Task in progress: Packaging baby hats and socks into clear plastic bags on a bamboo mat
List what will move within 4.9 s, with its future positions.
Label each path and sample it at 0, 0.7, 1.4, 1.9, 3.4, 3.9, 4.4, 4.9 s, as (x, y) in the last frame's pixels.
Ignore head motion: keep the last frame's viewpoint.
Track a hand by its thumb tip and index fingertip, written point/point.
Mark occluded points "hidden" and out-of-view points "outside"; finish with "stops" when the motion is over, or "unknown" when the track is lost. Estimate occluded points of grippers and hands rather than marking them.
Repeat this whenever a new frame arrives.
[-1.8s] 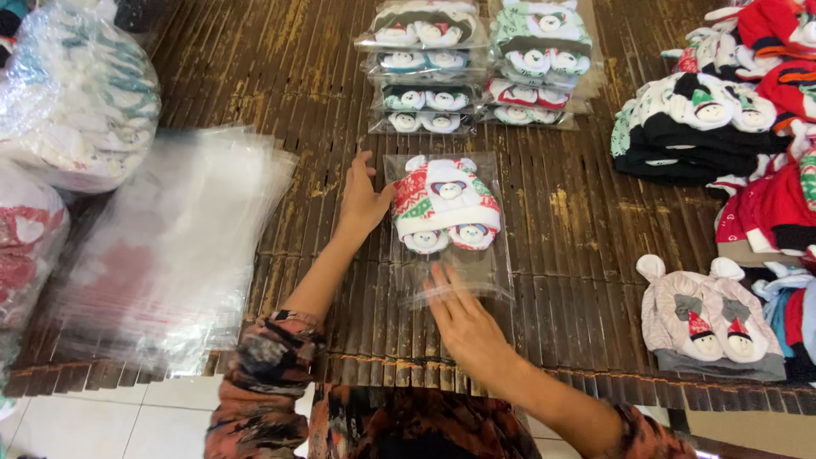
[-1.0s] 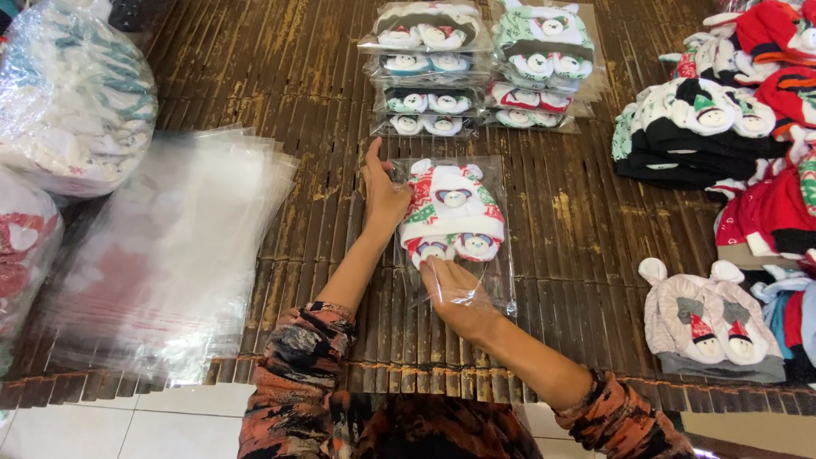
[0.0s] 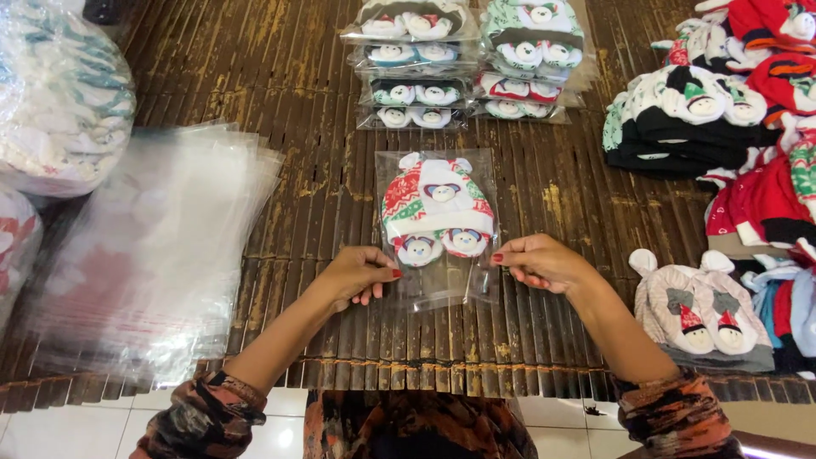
bagged red-green Christmas hat and socks set: (439, 217) (448, 208) (450, 210) (449, 206) (290, 98) (285, 85) (307, 83) (307, 83)
pale pink baby hat with ears and gray brim: (700, 314) (700, 314) (700, 314) (700, 314) (700, 314) (700, 314) (678, 279) (444, 228)
pale pink snowman baby sock: (689, 324) (689, 324) (689, 324) (689, 324) (689, 324) (689, 324) (558, 276) (425, 228)
pale pink snowman baby sock: (729, 326) (729, 326) (729, 326) (729, 326) (729, 326) (729, 326) (602, 277) (465, 223)
left hand: (394, 273)/(392, 268) (387, 260)/(392, 262) (405, 258)/(396, 254) (415, 227)/(396, 211) (245, 113)/(241, 101) (242, 100)/(231, 70) (364, 142)/(372, 98) (410, 203)/(407, 210)
right hand: (499, 257)/(496, 262) (523, 252)/(515, 249) (509, 253)/(514, 250) (511, 228)/(513, 211) (348, 173)/(337, 162) (589, 275)/(583, 250) (686, 307)/(697, 282) (421, 275)/(414, 244)

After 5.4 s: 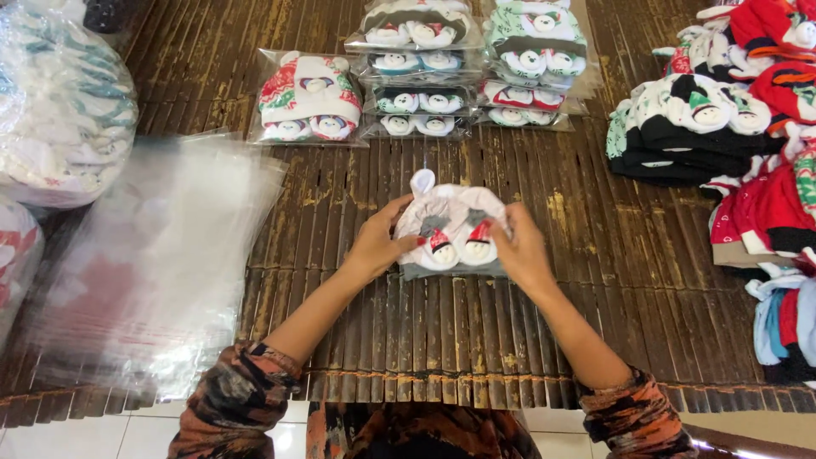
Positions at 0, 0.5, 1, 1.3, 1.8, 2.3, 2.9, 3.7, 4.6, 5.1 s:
pale pink baby hat with ears and gray brim: (451, 228) (463, 220) (465, 227) (459, 226) (452, 223) (457, 221) (470, 215) (461, 215) stops
pale pink snowman baby sock: (439, 245) (449, 232) (443, 233) (441, 231) (481, 205) (511, 215) (454, 253) (451, 258) (445, 265) (445, 267)
pale pink snowman baby sock: (478, 241) (491, 231) (542, 186) (529, 204) (545, 213) stops
left hand: (427, 246)/(416, 200) (434, 235)/(429, 232) (427, 230)/(429, 225) (407, 210)/(415, 206) (443, 262)/(437, 249) (433, 246)/(429, 247) (451, 231)/(452, 231) (421, 237)/(429, 234) (431, 244)/(438, 230) (437, 250)/(450, 233)
right hand: (491, 224)/(492, 216) (482, 251)/(484, 227) (551, 216)/(547, 201) (518, 229)/(512, 216) (518, 195)/(511, 198) (536, 205)/(529, 208) (459, 260)/(456, 252) (471, 268)/(462, 249) (452, 282)/(451, 279) (452, 266)/(456, 254)

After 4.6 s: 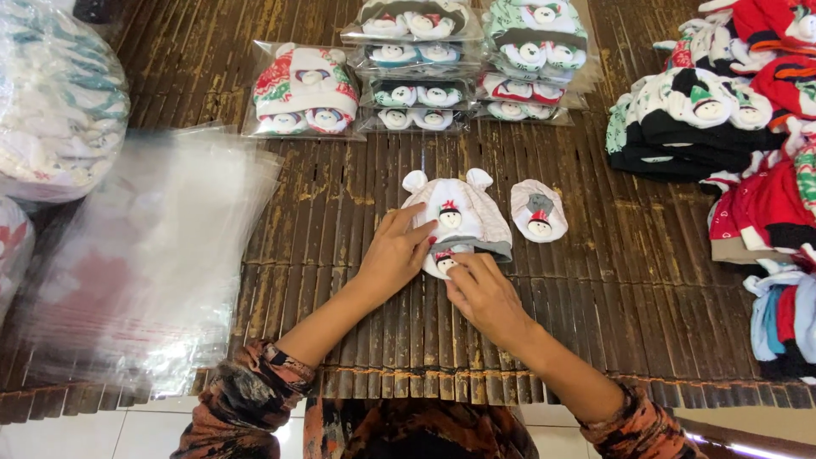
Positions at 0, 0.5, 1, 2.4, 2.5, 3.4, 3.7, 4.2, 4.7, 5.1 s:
pale pink snowman baby sock: (442, 261) (442, 263) (447, 259) (450, 269) (450, 269) (470, 261) (464, 259) (469, 265) (463, 263) (463, 257)
pale pink snowman baby sock: (538, 210) (538, 210) (538, 210) (492, 249) (503, 244) (505, 255) (499, 257) (498, 263) (500, 262) (503, 256)
left hand: (429, 239)/(436, 226) (435, 245)/(447, 228) (414, 258)/(435, 237) (492, 229)/(493, 225) (492, 231)/(493, 226) (470, 240)/(477, 240) (448, 253)/(446, 251) (460, 254)/(469, 238) (456, 265)/(459, 235) (455, 251)/(459, 246)
right hand: (450, 278)/(449, 275) (450, 261)/(453, 249) (462, 248)/(457, 237) (466, 270)/(453, 254) (479, 260)/(472, 250) (528, 246)/(520, 241) (506, 252)/(508, 249) (498, 256)/(499, 251) (500, 256)/(506, 248) (506, 244)/(501, 238)

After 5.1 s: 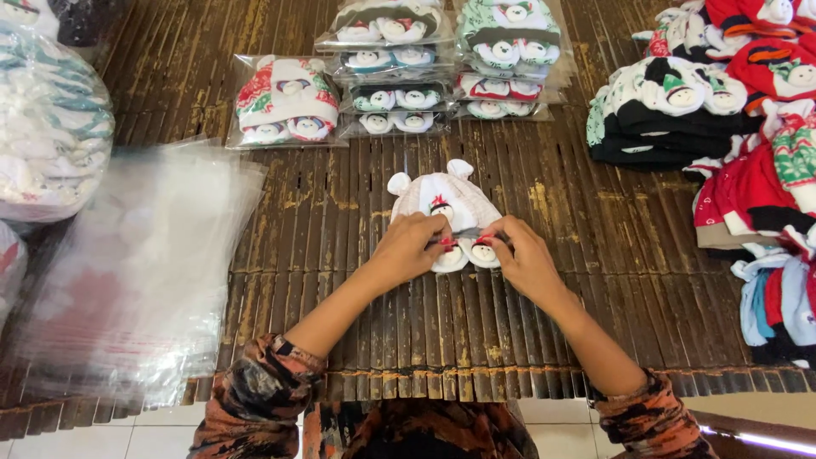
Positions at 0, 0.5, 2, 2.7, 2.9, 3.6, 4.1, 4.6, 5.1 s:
pale pink baby hat with ears and gray brim: (444, 208) (445, 210) (440, 208) (444, 205) (446, 206) (551, 257) (500, 269) stops
pale pink snowman baby sock: (446, 255) (443, 256) hidden (442, 255) (441, 252) (564, 309) (523, 313) (529, 313) (521, 305)
pale pink snowman baby sock: (483, 251) (484, 257) hidden (483, 248) (481, 246) (603, 303) (552, 300) (553, 296) (548, 287)
clear plastic bag: hidden hidden (402, 208) (392, 192) (389, 190) (414, 213) (415, 206) (423, 200) (416, 199)
left hand: (440, 250)/(443, 244) (412, 240)/(421, 212) (459, 315)/(449, 257) (421, 228)/(423, 227) (418, 226)/(418, 224) (453, 251)/(463, 242) (464, 232)/(470, 240) (464, 222)/(477, 193) (478, 249)/(486, 221)
right hand: (490, 240)/(485, 234) (497, 233)/(500, 216) (462, 228)/(455, 236) (476, 209)/(485, 209) (466, 212)/(467, 222) (573, 282)/(575, 253) (520, 281)/(522, 230) (529, 280)/(490, 245) (521, 271)/(501, 228)

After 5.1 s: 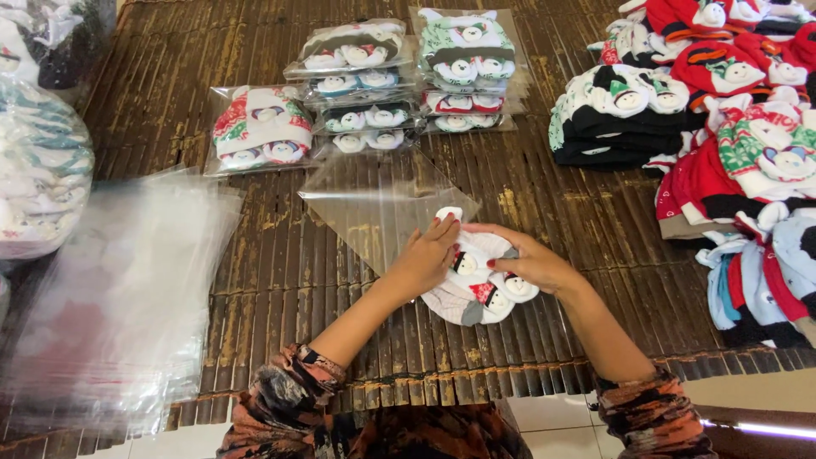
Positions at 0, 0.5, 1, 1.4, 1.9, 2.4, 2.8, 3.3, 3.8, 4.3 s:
pale pink baby hat with ears and gray brim: (469, 268) (449, 242) (439, 241) (430, 248) (409, 239) (421, 239) (412, 249) (423, 250) (406, 206) (406, 203)
pale pink snowman baby sock: (492, 302) (480, 268) (473, 274) (465, 286) (434, 272) (444, 278) (428, 290) (432, 294) (403, 250) (407, 235)
pale pink snowman baby sock: (518, 283) (506, 238) (501, 243) (491, 250) (466, 241) (478, 260) (466, 283) (469, 286) (441, 248) (444, 235)
clear plastic bag: (388, 208) (386, 219) (388, 219) (380, 227) (417, 246) (435, 258) (428, 276) (435, 279) (415, 236) (415, 224)
left hand: (451, 252)/(457, 225) (461, 244)/(464, 215) (467, 253)/(475, 221) (460, 249)/(470, 216) (499, 294)/(513, 261) (485, 311)/(501, 283) (464, 349)/(482, 328) (386, 301)/(370, 255) (371, 264)/(350, 234) (365, 248)/(347, 216)
right hand: (491, 269)/(470, 229) (518, 214)/(506, 210) (482, 253)/(487, 245) (475, 266)/(478, 244) (462, 298)/(458, 282) (454, 335)/(450, 328) (525, 396)/(501, 390) (501, 267)/(503, 277) (484, 246)/(481, 255) (491, 238)/(486, 243)

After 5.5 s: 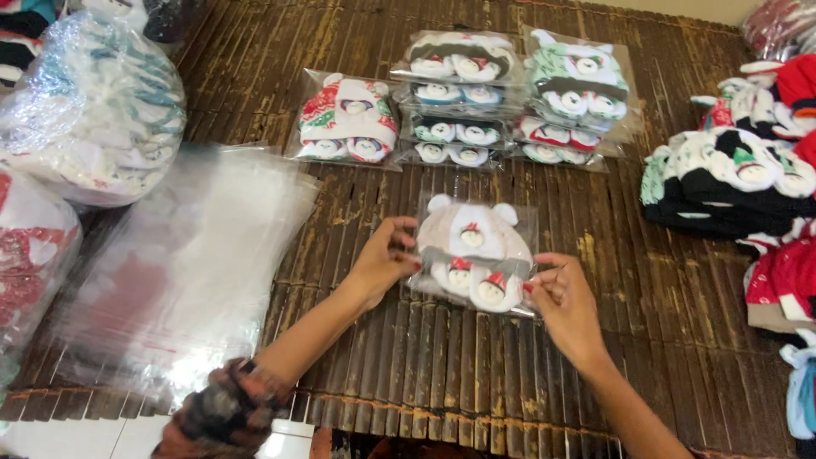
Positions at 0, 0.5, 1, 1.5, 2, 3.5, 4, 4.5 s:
pale pink baby hat with ears and gray brim: (472, 236) (298, 91) (331, 82) (325, 86) stops
pale pink snowman baby sock: (455, 277) (279, 145) (315, 121) (306, 120) stops
pale pink snowman baby sock: (495, 289) (320, 149) (348, 125) stops
clear plastic bag: (473, 255) (300, 107) (331, 96) (325, 101) stops
stack of black, white and green baby hats: (722, 189) (722, 189) (722, 189) (722, 189) (698, 180) (705, 251) (701, 303) (682, 318)
black and white snowman hat with socks: (742, 167) (742, 167) (742, 167) (742, 167) (716, 160) (724, 233) (726, 281) (716, 269)
left hand: (425, 264)/(415, 221) (239, 147)/(253, 130) (280, 129)/(298, 106) (307, 124)/(302, 87) (456, 220)/(467, 197) (449, 242)/(452, 232) (445, 247)/(450, 237) (441, 250)/(449, 233)
right hand: (534, 288)/(542, 257) (356, 130)/(335, 125) (377, 133)/(372, 119) (640, 197)/(662, 141) (660, 215)/(664, 152) (628, 263)/(628, 255) (667, 339)/(709, 265) (747, 288)/(734, 269)

